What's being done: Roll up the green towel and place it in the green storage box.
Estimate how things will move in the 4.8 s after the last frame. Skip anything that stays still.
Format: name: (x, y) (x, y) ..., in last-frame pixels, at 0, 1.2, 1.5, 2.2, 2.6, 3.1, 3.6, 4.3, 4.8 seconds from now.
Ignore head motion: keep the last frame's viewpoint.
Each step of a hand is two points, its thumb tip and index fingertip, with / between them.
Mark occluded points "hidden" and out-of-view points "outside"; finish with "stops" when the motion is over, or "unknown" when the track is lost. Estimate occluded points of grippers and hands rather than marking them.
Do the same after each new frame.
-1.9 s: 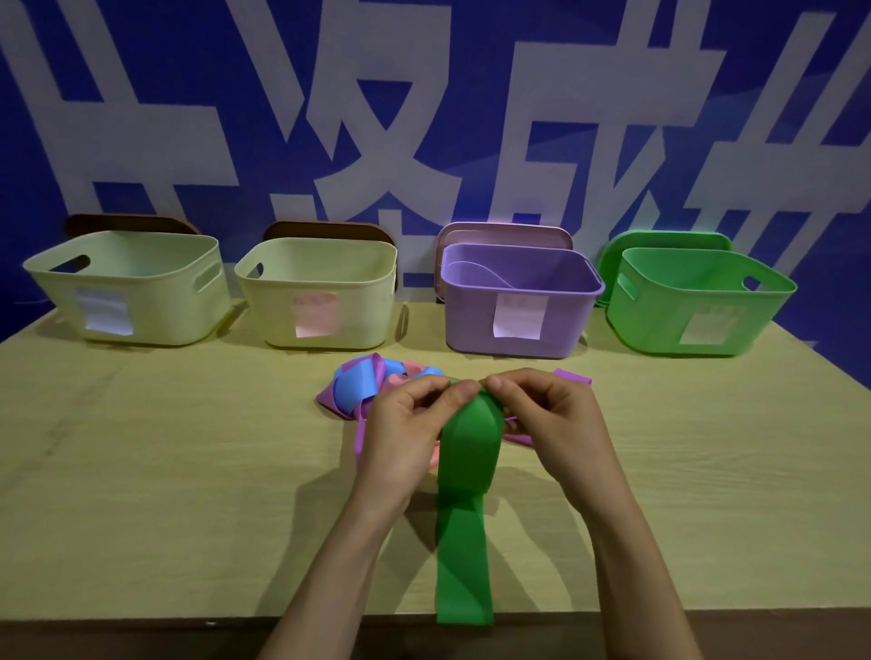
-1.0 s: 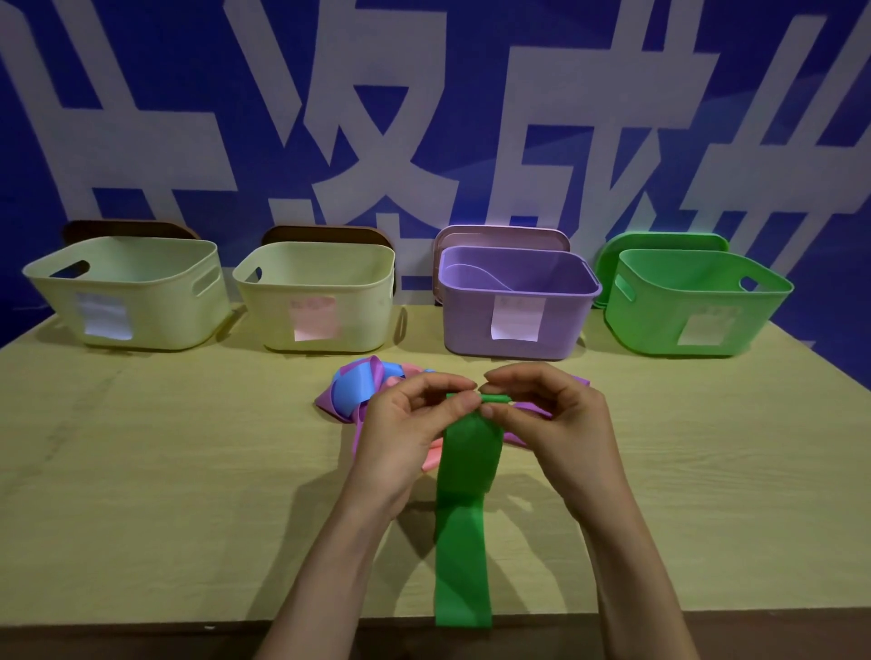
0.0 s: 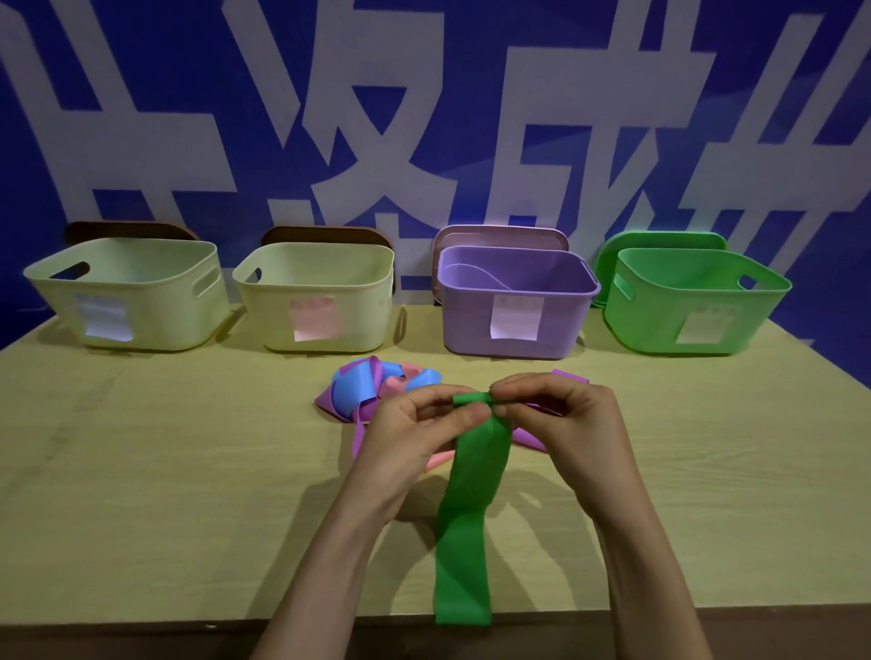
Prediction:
green towel strip: (468, 497) (465, 503) (466, 505) (475, 511) (472, 509) (470, 494) (467, 484) (468, 476) (472, 458)
left hand: (483, 408)/(485, 393) (472, 403)/(473, 392) (475, 408)/(474, 395) (477, 409)/(484, 405) (475, 411)/(477, 400) (471, 421)/(479, 405) (472, 412)/(475, 397) (479, 430)/(483, 407) (478, 427)/(479, 405)
right hand: (495, 411)/(493, 393) (482, 417)/(485, 388) (482, 399)/(473, 406) (482, 429)/(486, 403) (487, 408)/(479, 408) (491, 414)/(488, 396) (482, 420)/(485, 386) (490, 422)/(488, 397) (487, 413)/(478, 412)

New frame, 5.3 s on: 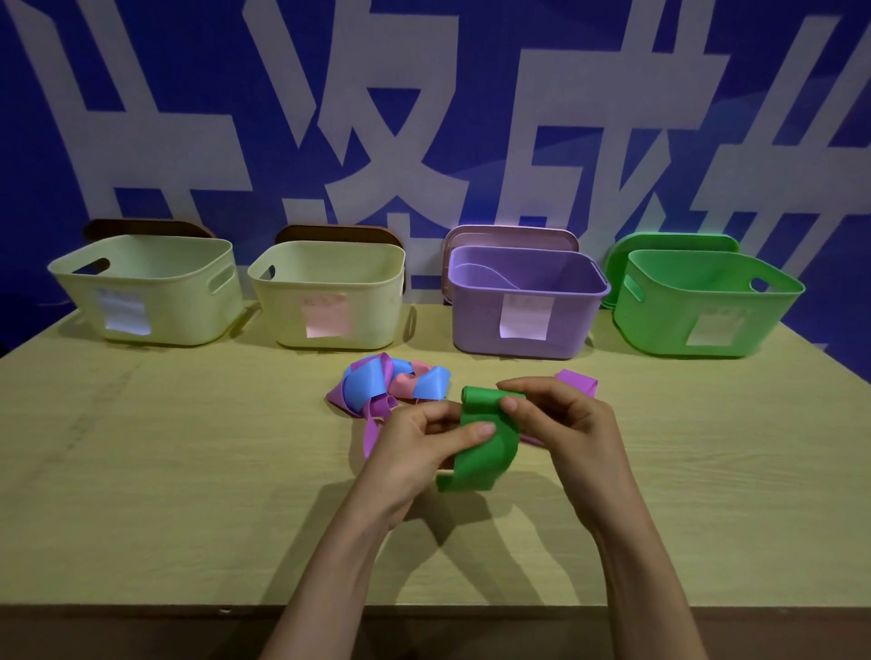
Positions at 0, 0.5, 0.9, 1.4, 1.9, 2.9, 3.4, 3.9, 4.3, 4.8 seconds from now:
green towel strip: (493, 444) (475, 446) (485, 441) (482, 448) (473, 442) (480, 434) (493, 420) (487, 420) (479, 414) (484, 362)
left hand: (492, 428)/(492, 411) (482, 409)/(485, 403) (484, 421)/(483, 395) (491, 434)/(492, 415) (480, 403)/(491, 404) (479, 410)/(486, 398) (490, 427)/(483, 380) (473, 410)/(476, 405) (472, 423)/(465, 405) (483, 378)/(484, 358)
right hand: (504, 405)/(499, 389) (488, 420)/(491, 381) (492, 408)/(487, 404) (498, 405)/(501, 388) (485, 430)/(494, 401) (493, 421)/(493, 395) (507, 404)/(502, 400) (496, 431)/(495, 398) (491, 416)/(491, 390) (487, 365)/(509, 348)

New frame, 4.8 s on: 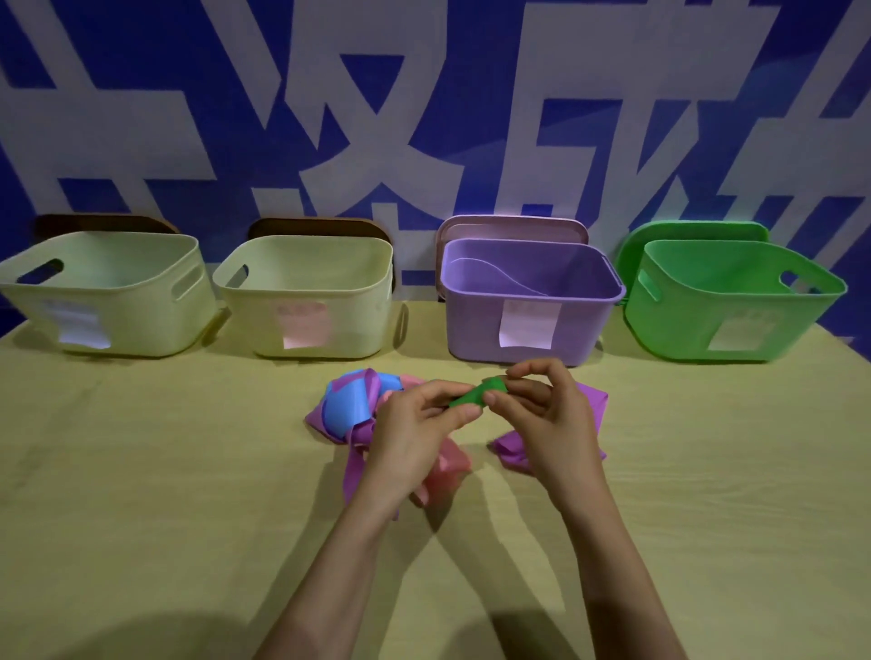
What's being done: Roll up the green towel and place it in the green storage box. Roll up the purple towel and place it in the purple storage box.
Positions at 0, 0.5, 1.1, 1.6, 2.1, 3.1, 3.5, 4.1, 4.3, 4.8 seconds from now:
green towel strip: (480, 393) (619, 185) (732, 194) (692, 300) (681, 307) hidden hidden hidden hidden hidden
purple towel strip: (517, 446) (517, 446) (517, 446) (517, 446) (517, 446) (517, 446) (551, 455) (504, 392) (492, 339) (504, 296)
left hand: (479, 410)/(480, 390) (614, 213)/(607, 201) (723, 217)/(713, 216) (676, 292)/(672, 302) (672, 300)/(670, 308) (500, 269)/(512, 257) (524, 446)/(513, 416) (463, 369)/(470, 366) (461, 366)/(461, 355) (558, 320)/(483, 220)
right hand: (484, 396)/(509, 378) (618, 198)/(628, 175) (732, 198)/(734, 191) (691, 311)/(702, 303) (679, 319)/(693, 312) (557, 259)/(552, 245) (534, 432)/(561, 396) (561, 332)/(550, 349) (540, 259)/(532, 269) (503, 178)/(528, 223)

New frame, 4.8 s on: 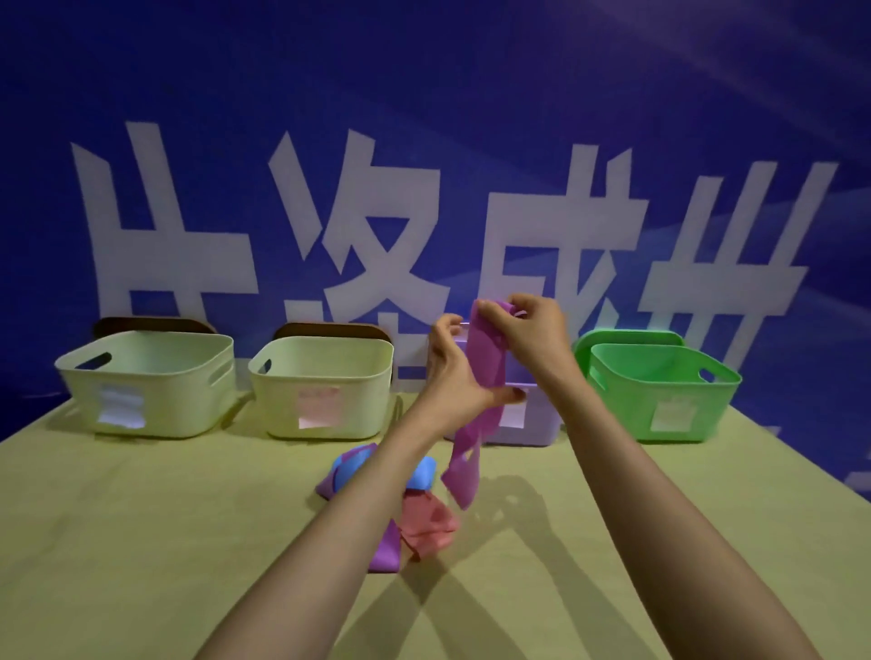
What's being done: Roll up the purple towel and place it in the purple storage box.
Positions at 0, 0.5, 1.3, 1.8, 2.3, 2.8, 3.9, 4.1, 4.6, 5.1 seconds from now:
purple towel strip: (483, 381) (486, 362) (476, 412) (459, 426) (458, 399) (442, 411) (481, 531) (468, 571) (477, 578) (472, 578)
left hand: (520, 390)/(466, 323) (470, 349)/(470, 350) (455, 355)/(458, 346) (450, 333)/(447, 303) (462, 322)/(441, 301) (464, 359)/(465, 345) (473, 508)/(475, 498) (463, 555)/(457, 553) (452, 467)/(453, 457) (462, 473)/(464, 468)
right hand: (479, 298)/(496, 325) (497, 324)/(494, 353) (472, 354)/(468, 360) (467, 325)/(465, 325) (462, 302)/(456, 296) (456, 311)/(456, 312) (471, 382)/(466, 382) (466, 442)/(464, 443) (466, 464)/(463, 457) (481, 477)/(470, 465)

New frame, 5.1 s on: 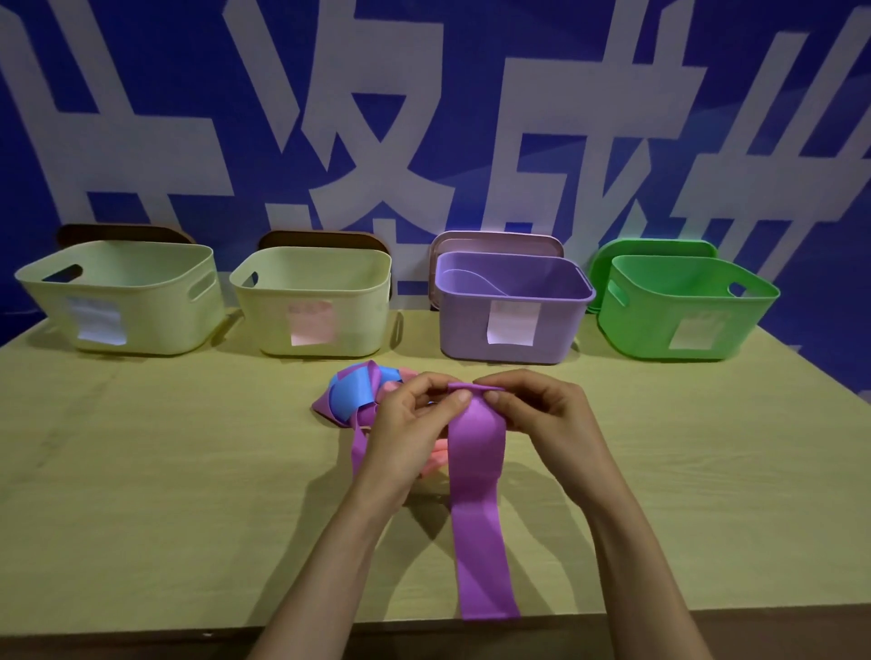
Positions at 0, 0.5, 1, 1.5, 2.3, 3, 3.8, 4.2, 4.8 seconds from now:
purple towel strip: (475, 493) (464, 504) (464, 506) (463, 507) (471, 508) (480, 509) (486, 495) (490, 493) (482, 480)
left hand: (467, 393)/(469, 388) (473, 392)/(479, 392) (480, 401)/(485, 399) (476, 412)/(482, 399) (477, 405)/(481, 396) (483, 418)/(491, 400) (489, 403)/(493, 384) (494, 420)/(495, 413) (492, 418)/(491, 394)
right hand: (488, 397)/(476, 385) (492, 407)/(480, 394) (497, 405)/(486, 411) (493, 418)/(490, 402) (494, 404)/(484, 402) (494, 416)/(497, 395) (503, 397)/(493, 396) (509, 405)/(507, 391) (506, 408)/(496, 392)

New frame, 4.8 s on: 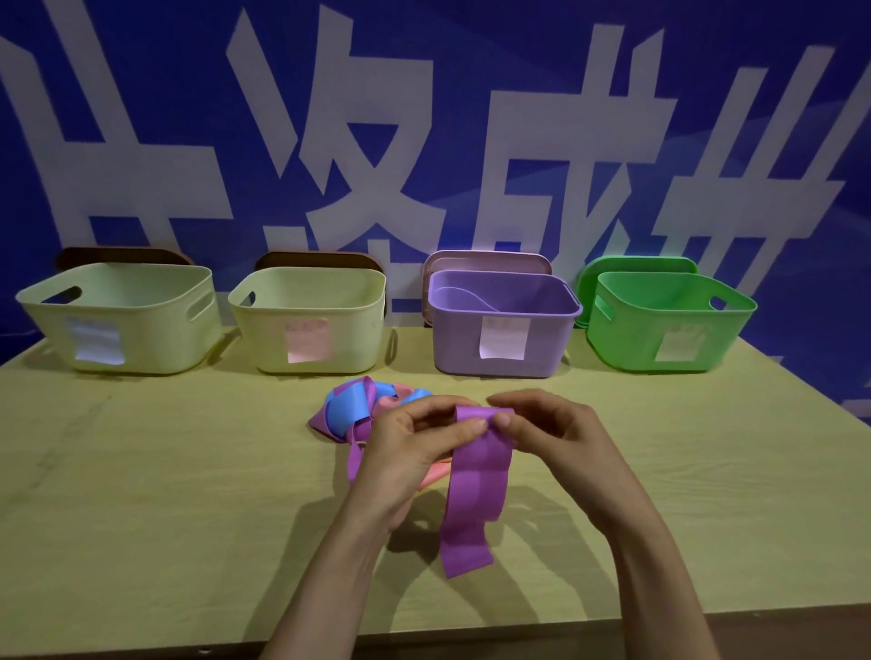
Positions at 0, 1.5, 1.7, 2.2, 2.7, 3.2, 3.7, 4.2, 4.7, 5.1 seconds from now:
purple towel strip: (475, 487) (479, 471) (486, 463) (480, 456) (485, 458) (478, 453) (476, 451) (477, 444) (472, 441) (476, 433)
left hand: (484, 427)/(483, 404) (483, 426)/(474, 393) (490, 439)/(485, 427) (484, 415)/(487, 407) (484, 424)/(481, 401) (475, 410)/(482, 411) (479, 424)/(474, 400) (478, 430)/(476, 422) (473, 417)/(476, 405) (472, 416)/(474, 390)
right hand: (497, 417)/(487, 402) (489, 411)/(482, 405) (497, 406)/(492, 394) (490, 426)/(487, 398) (494, 409)/(487, 403) (488, 436)/(489, 410) (491, 410)/(480, 411) (494, 414)/(491, 396) (484, 434)/(483, 397) (491, 405)/(484, 414)

